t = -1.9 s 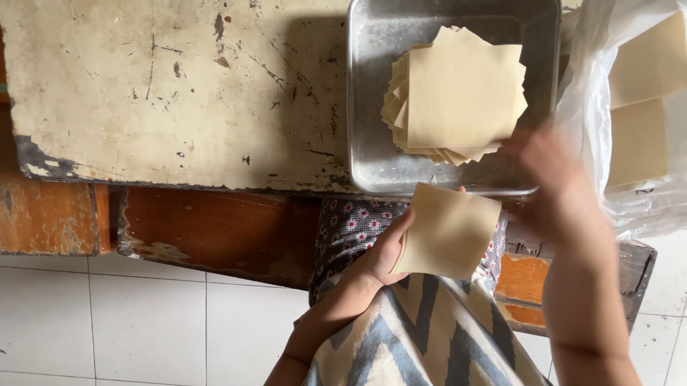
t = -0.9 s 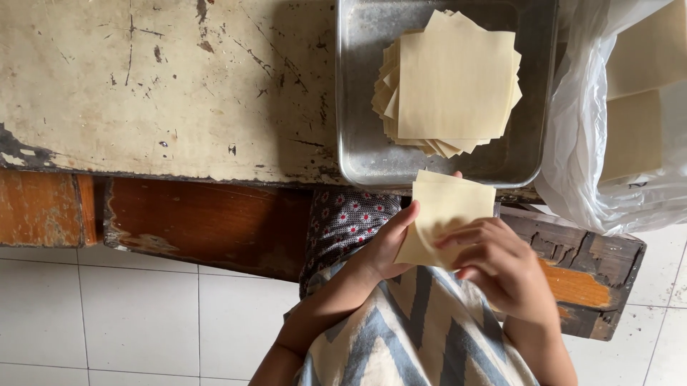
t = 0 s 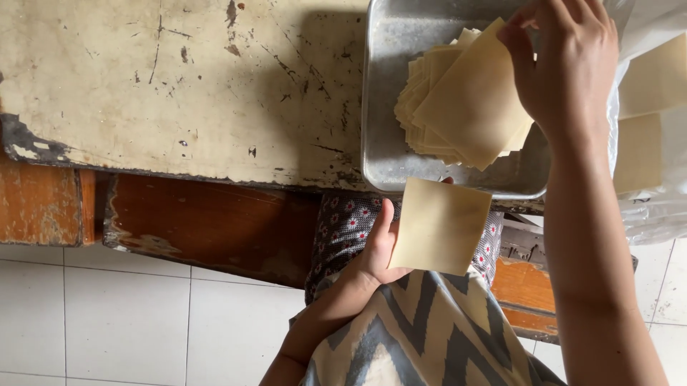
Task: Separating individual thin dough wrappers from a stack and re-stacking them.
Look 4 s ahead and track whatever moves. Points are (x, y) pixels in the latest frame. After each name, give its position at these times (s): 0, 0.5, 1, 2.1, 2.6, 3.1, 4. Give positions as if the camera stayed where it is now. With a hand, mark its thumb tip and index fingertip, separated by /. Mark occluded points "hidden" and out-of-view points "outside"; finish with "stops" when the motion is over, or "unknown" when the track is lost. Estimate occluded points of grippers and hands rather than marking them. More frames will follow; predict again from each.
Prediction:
thin stack of dough wrappers: (440, 227) (443, 228) (451, 214) (461, 219) (468, 237) (468, 231) (462, 229)
square dough wrapper: hidden hidden hidden (464, 218) (562, 222) (600, 176) (478, 97)
left hand: (385, 199)/(448, 185) (388, 197)/(453, 186) (401, 195)/(452, 173) (411, 197)/(457, 175) (451, 225)/(468, 227) (448, 221)/(458, 229) (438, 220)/(450, 230)
right hand: (507, 27)/(523, 28) (512, 39)/(535, 37) (418, 272)/(417, 232) (466, 252)/(463, 253) (640, 240)/(633, 237) (671, 163)/(656, 159) (550, 115)/(612, 64)

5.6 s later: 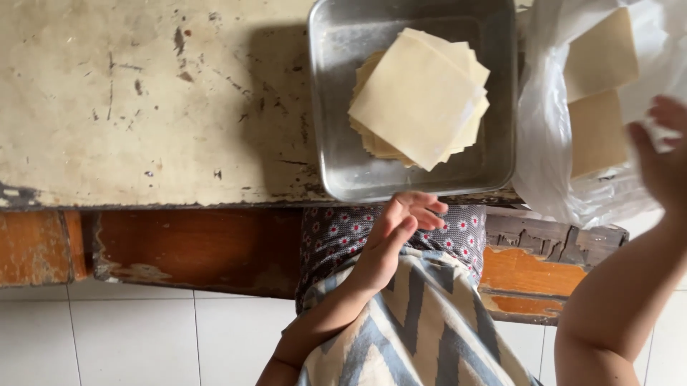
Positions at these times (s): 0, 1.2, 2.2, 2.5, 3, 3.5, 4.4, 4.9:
thick stack of dough wrappers: (600, 56) (615, 49) (613, 49) (614, 52) (624, 50) outside (485, 268) (478, 250)
left hand: (416, 219)/(435, 204) (427, 237)/(446, 221) (423, 241)/(440, 223) (424, 242)/(441, 224) (424, 244)/(442, 227) (446, 218)/(476, 212) (443, 230)/(486, 246) (429, 200)/(488, 214)
right hand: (631, 126)/(654, 99) (606, 56)/(627, 31) (614, 49)/(642, 24) (620, 40)/(642, 26) (627, 37)/(664, 42) outside (479, 235)/(477, 221) (503, 220)/(488, 203)

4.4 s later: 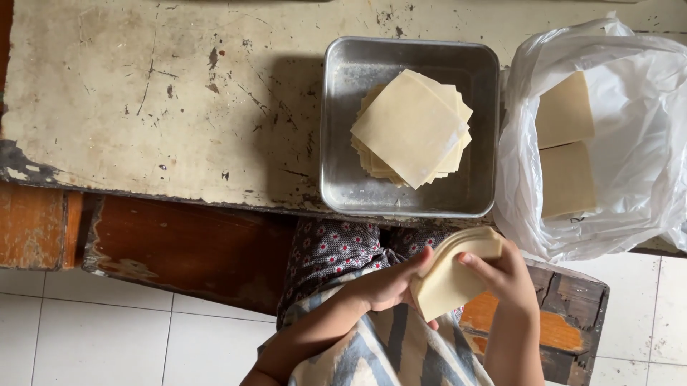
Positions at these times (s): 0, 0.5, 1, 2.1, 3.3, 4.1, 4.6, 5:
thick stack of dough wrappers: (455, 272) (451, 264) (582, 312) (614, 292) (607, 288) (594, 293) (573, 299) (423, 272)
left hand: (425, 248)/(465, 271) (415, 221)/(469, 241) (416, 215)/(470, 231) (425, 219)/(478, 240) (428, 221)/(474, 240) (423, 217)/(472, 237) (418, 216)/(471, 241) (414, 221)/(457, 247)
right hand: (459, 260)/(459, 247) (485, 254)/(473, 236) (442, 269)/(439, 265) (532, 281)/(523, 280) (484, 273)/(507, 268) (534, 276)/(520, 274) (509, 272)/(500, 275) (435, 235)/(444, 219)

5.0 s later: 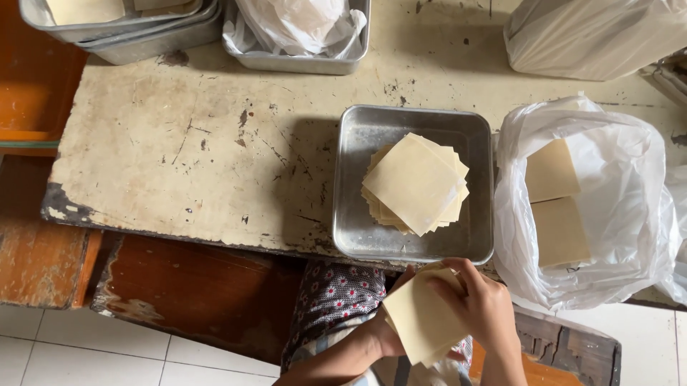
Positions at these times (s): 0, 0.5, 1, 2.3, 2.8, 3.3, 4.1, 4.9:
thick stack of dough wrappers: (427, 316) (436, 290) (441, 279) (423, 292) (427, 301) (429, 302) (423, 298) (419, 307)
square dough wrapper: hidden hidden hidden (481, 296) (518, 299) (534, 241) (422, 180) (422, 180)
left hand: (419, 265)/(459, 292) (419, 293)/(454, 291) (434, 305)/(453, 286) (405, 294)/(412, 246) (412, 286)/(427, 288) (409, 290)/(423, 297) (400, 288)/(422, 283) (391, 290)/(418, 279)
right hand: (438, 280)/(446, 264) (442, 324)/(455, 273) (431, 332)/(433, 307) (531, 308)/(532, 299) (589, 304)/(586, 302) (581, 283)/(573, 232) (481, 205)/(478, 208) (455, 219)/(458, 209)

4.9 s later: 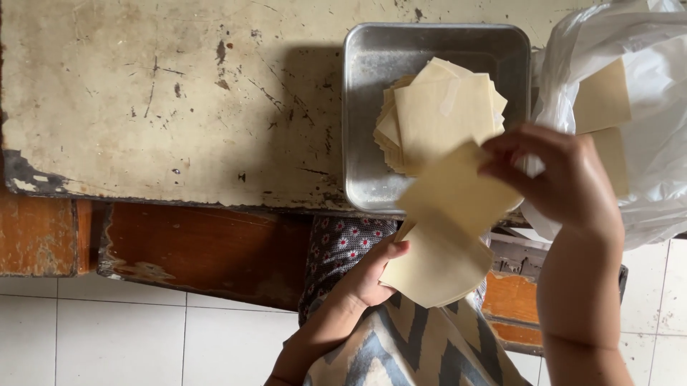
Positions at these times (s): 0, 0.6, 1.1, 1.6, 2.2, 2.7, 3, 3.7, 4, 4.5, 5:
thick stack of dough wrappers: (437, 261) (429, 251) (438, 248) (442, 253) (438, 250) (431, 247) (432, 249) (435, 247) (438, 248) (441, 266) (435, 264)
square dough wrapper: (462, 191) (443, 119) (443, 119) (443, 119) hidden hidden hidden hidden hidden hidden hidden
square dough wrapper: hidden hidden hidden (445, 257) (445, 128) (446, 120) stops
square dough wrapper: hidden hidden hidden hidden hidden hidden hidden hidden (451, 243) (511, 250) (568, 199)
left hand: (407, 246)/(434, 230) (395, 242)/(427, 229) (404, 230)/(440, 231) (419, 231)/(445, 241) (412, 239)/(434, 234) (402, 235)/(428, 228) (405, 231)/(434, 232) (404, 229)/(435, 231) (418, 252)/(436, 236) (417, 270)/(437, 259) (412, 272)/(430, 256)
right hand: (482, 165)/(486, 153) (463, 97)/(474, 54) (461, 251)/(471, 215) (474, 245)/(466, 238) (501, 99)/(502, 96) (483, 184)/(485, 175) (440, 268)/(456, 216) (421, 285)/(420, 251) (463, 273)/(467, 272) (570, 258)/(574, 258) (591, 203)/(571, 197)

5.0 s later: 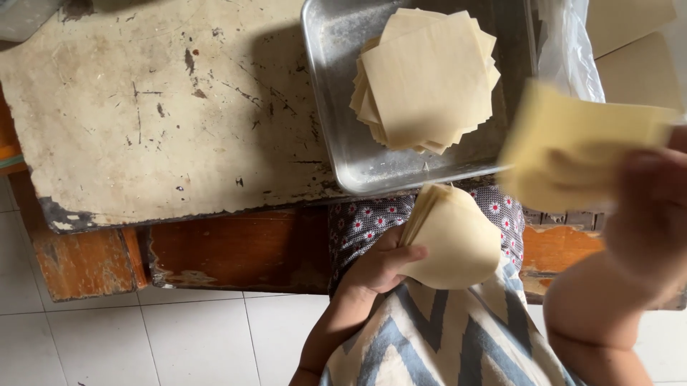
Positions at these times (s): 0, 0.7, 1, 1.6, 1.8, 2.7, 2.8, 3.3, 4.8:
thick stack of dough wrappers: (451, 238) (445, 238) (440, 220) (447, 219) (447, 218) (449, 219) (449, 219) (453, 224) (441, 222)
square dough wrapper: (585, 148) (429, 80) (429, 80) (429, 80) (429, 80) (429, 80) (429, 80) (429, 80) hidden
square dough wrapper: hidden hidden hidden hidden hidden (454, 218) (454, 218) (535, 211) (434, 85)
left hand: (426, 251)/(446, 230) (421, 251)/(441, 230) (405, 228)/(435, 204) (414, 219)/(446, 206) (416, 220)/(447, 205) (422, 227)/(444, 204) (424, 227)/(443, 203) (434, 236)/(453, 219) (414, 231)/(428, 213)
right hand: (618, 146)/(594, 141) (470, 30)/outside (445, 272)/(436, 210) (436, 274)/(434, 241) (446, 265)/(455, 258) (442, 266)/(451, 269) (444, 260)/(451, 262) (600, 199)/(593, 201) (474, 199)/(464, 159)

